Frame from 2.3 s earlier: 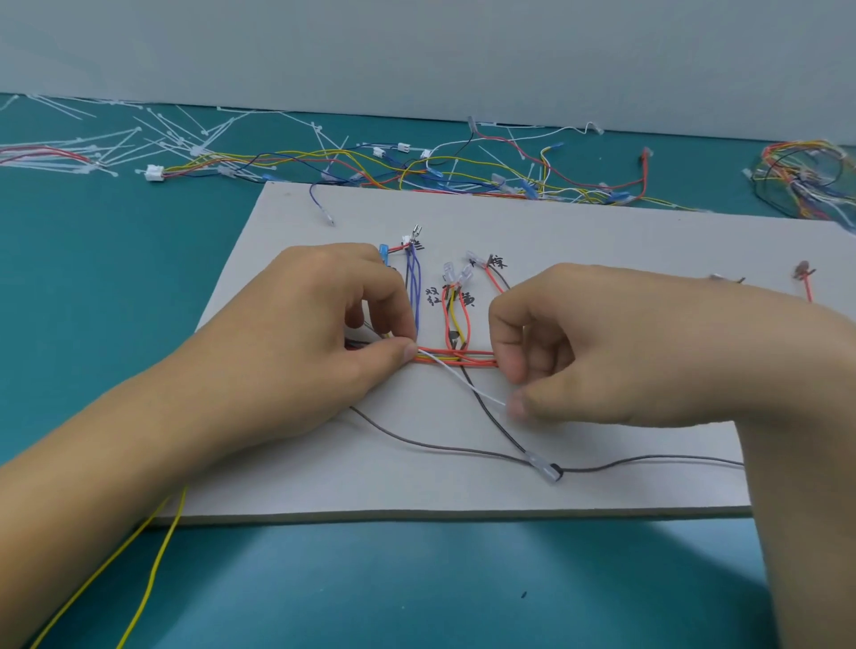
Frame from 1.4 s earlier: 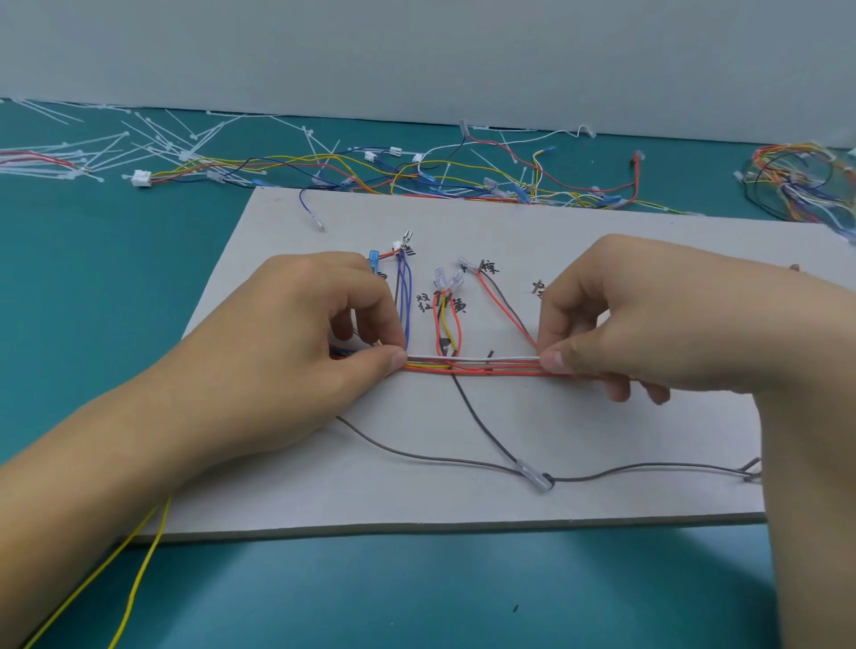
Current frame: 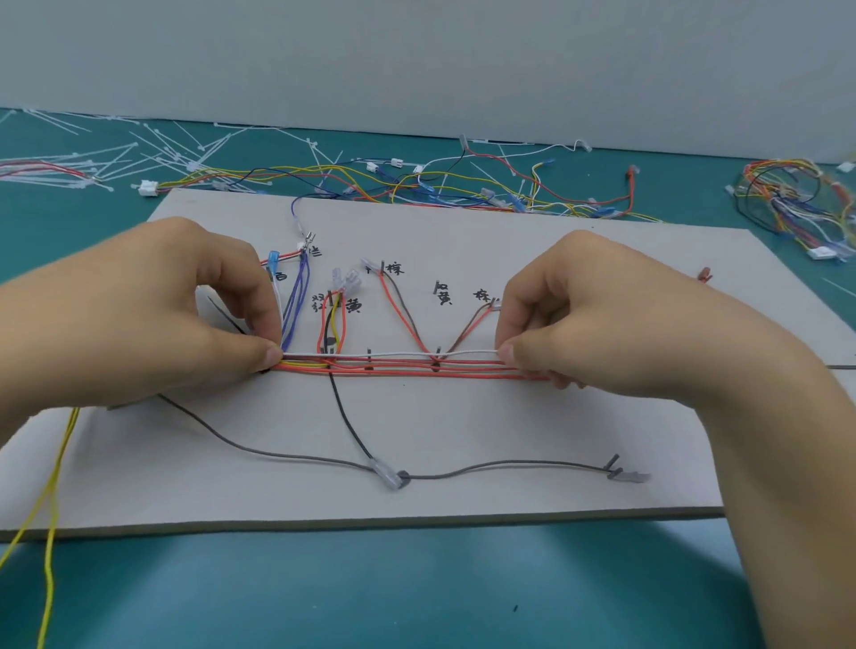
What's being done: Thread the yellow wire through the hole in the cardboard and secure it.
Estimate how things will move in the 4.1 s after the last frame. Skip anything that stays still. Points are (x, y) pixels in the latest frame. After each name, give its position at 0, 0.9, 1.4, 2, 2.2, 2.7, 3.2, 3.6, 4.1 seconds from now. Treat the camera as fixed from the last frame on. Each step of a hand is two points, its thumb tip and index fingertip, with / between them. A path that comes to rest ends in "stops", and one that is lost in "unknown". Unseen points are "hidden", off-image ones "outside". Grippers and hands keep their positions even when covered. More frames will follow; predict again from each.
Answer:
white cardboard wiring board: (448, 395) (458, 392) (458, 392) (461, 392) (418, 388) (424, 423) (459, 416) stops
white wire: (381, 355) (467, 354) (485, 355) (487, 358) (444, 354) (475, 349) (482, 339) (481, 339) (480, 347)
left hand: (296, 352)/(288, 325) (434, 345)/(423, 352) (448, 347)/(430, 351) (439, 343)/(429, 337) (386, 336)/(376, 329) (460, 332)/(448, 334) (468, 343)/(469, 350) stops
right hand: (516, 344)/(502, 356) (514, 345)/(538, 351) (595, 351)/(592, 352) (601, 342)/(589, 359) (547, 343)/(540, 357) (490, 341)/(509, 345) (490, 316)/(486, 318) (488, 312)/(485, 317) (504, 330)/(489, 329)

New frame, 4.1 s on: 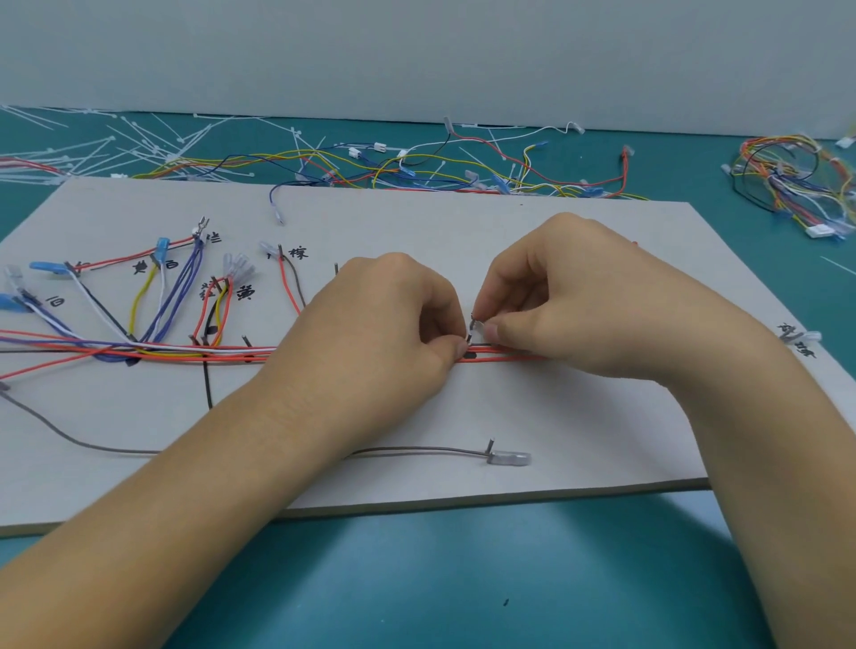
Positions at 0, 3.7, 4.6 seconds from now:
white cardboard wiring board: (448, 408) (491, 380) (515, 411)
white wire: (469, 337) (428, 345) (428, 345)
yellow wire with two clear terminals: (38, 409) (38, 409) (150, 566)
plain yellow wire: hidden (68, 548) (213, 573)
right hand: (492, 319)/(477, 318) (580, 312)/(581, 322) (451, 317)/(452, 329)

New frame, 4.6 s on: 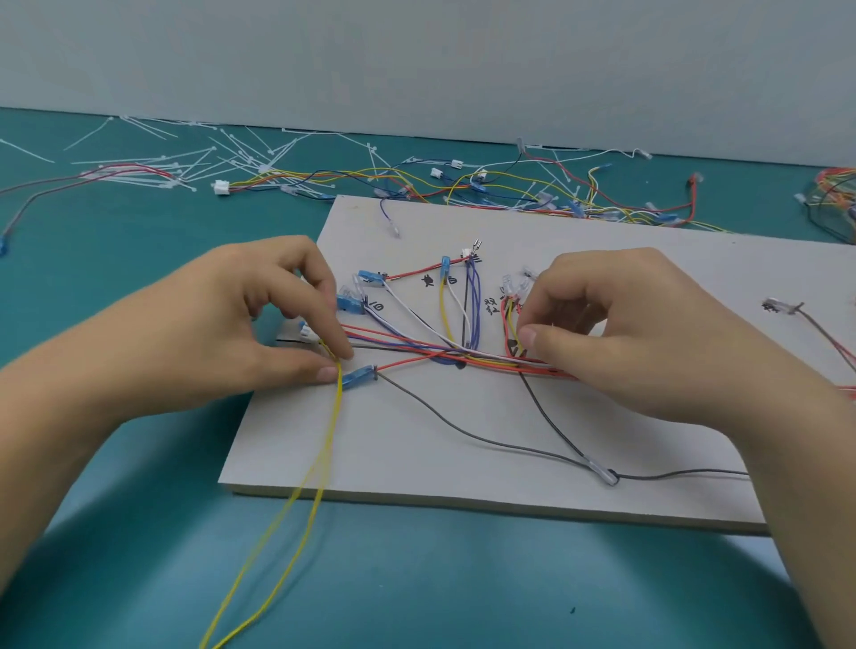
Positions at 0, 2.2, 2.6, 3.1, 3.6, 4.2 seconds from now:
yellow wire with two clear terminals: (274, 529) (185, 351) (224, 378) (275, 387) (321, 401) (495, 335)
plain yellow wire: (301, 546) (338, 503) (382, 497) (409, 504) (438, 511) (438, 511)
left hand: (338, 380)/(351, 351) (342, 218)/(358, 249) (368, 245)/(372, 259) (390, 288)/(394, 294) (437, 333)/(431, 345) (330, 273)/(337, 271)
right hand: (528, 333)/(530, 344) (513, 586)/(480, 609) (416, 432)/(385, 405) unknown

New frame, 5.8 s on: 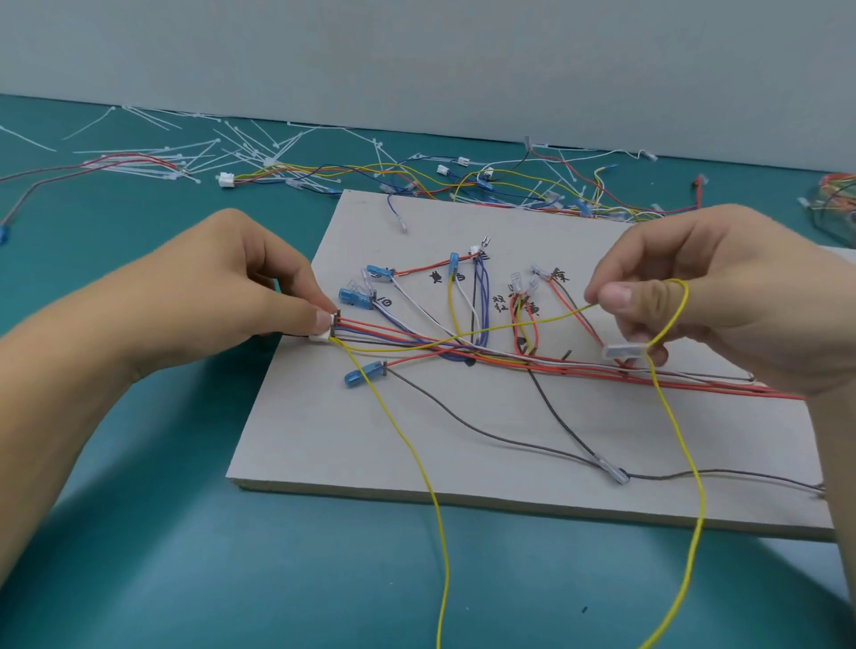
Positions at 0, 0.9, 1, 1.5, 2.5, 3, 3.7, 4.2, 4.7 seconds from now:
white cardboard wiring board: (635, 401) (635, 401) (635, 401) (635, 401) (625, 399) (509, 399) stops
yellow wire with two clear terminals: (675, 308) (755, 277) (717, 342) (716, 348) (665, 367) (547, 349) (547, 317) (510, 293) (492, 323)
left hand: (338, 315)/(342, 307) (330, 314)/(363, 294) (352, 309)/(385, 291) (548, 331)/(544, 332) (552, 353)/(551, 357) (435, 364)/(443, 360) (486, 358)/(484, 354) (488, 364)/(480, 351) (489, 368)/(507, 326)
right hand: (609, 310)/(598, 303) (678, 313)/(651, 312) (653, 338)/(634, 333) (646, 367)/(639, 359) (613, 355)/(617, 353) (516, 341)/(534, 350) (547, 316)/(562, 302) (538, 289)/(537, 296) (510, 277)/(509, 291)

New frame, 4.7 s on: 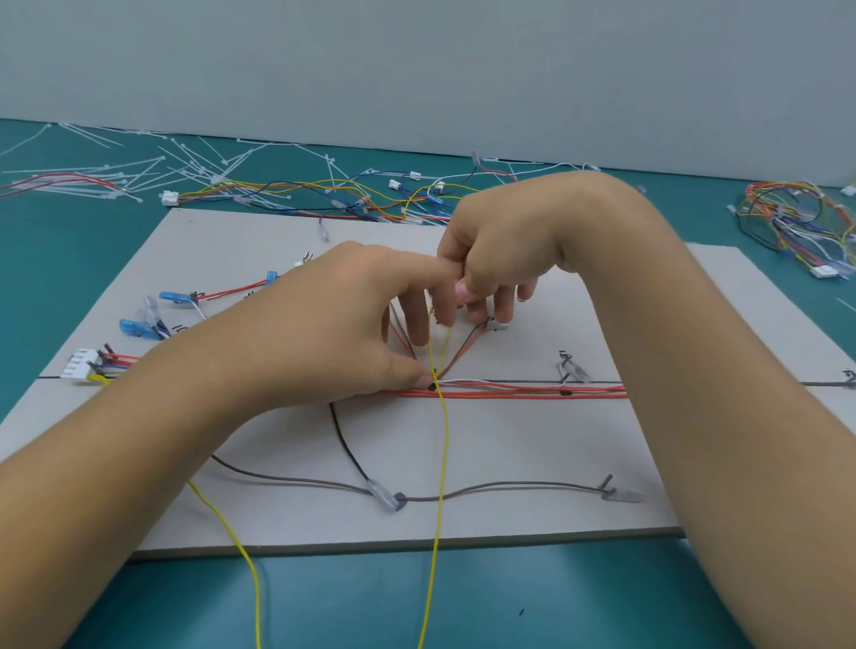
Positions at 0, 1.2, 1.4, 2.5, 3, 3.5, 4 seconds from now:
yellow wire with two clear terminals: (435, 335) (418, 307) (422, 309) (437, 339) (465, 417) (491, 447) (497, 371)
left hand: (430, 379)/(445, 338) (384, 319)/(400, 324) (397, 335)/(420, 335) (434, 368)/(439, 373) (440, 374)/(435, 376) (438, 370)/(434, 376) (440, 366)/(433, 374)
right hand: (454, 288)/(453, 302) (458, 277)/(445, 293) (459, 277)/(440, 290) (458, 285)/(444, 288) (438, 387)/(444, 336) (460, 388)/(459, 346) (529, 358)/(496, 336)

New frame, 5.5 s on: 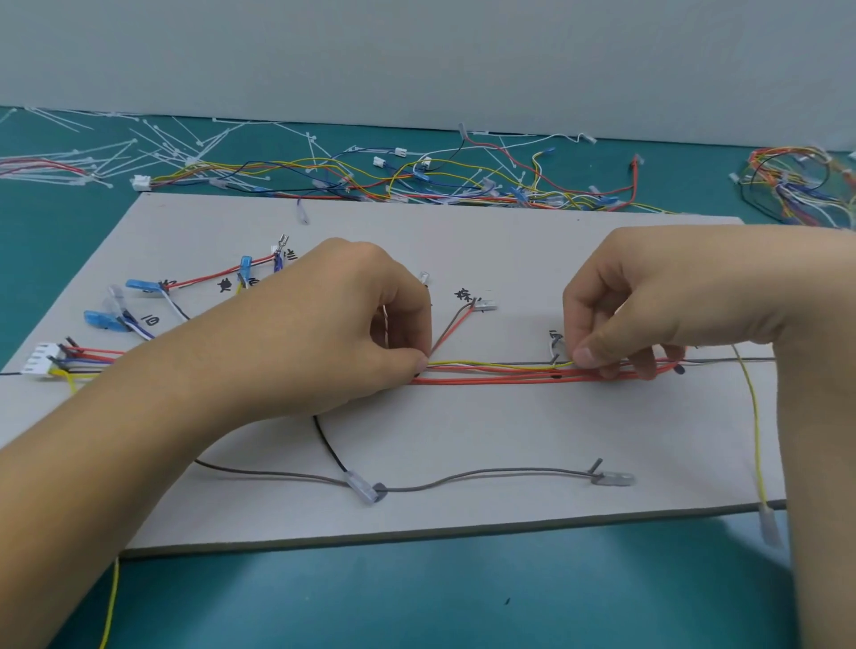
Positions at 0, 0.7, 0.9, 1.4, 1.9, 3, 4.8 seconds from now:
white cardboard wiring board: (428, 399) (428, 399) (418, 399) (308, 396) stops
yellow wire with two clear terminals: (502, 364) (494, 362) (482, 361) (391, 353) (414, 354) (435, 356) (470, 343)
left hand: (415, 354)/(416, 363) (417, 351)/(413, 362) (403, 357)/(396, 365) (285, 361)/(285, 346) (280, 355)/(298, 338) (277, 356)/(284, 340) (470, 307)/(438, 300)
right hand: (576, 357)/(579, 361) (564, 341)/(561, 348) (546, 350)/(538, 352) (475, 324)/(478, 334) (530, 338)/(527, 344) (576, 344)/(585, 342) (512, 341)/(522, 347)

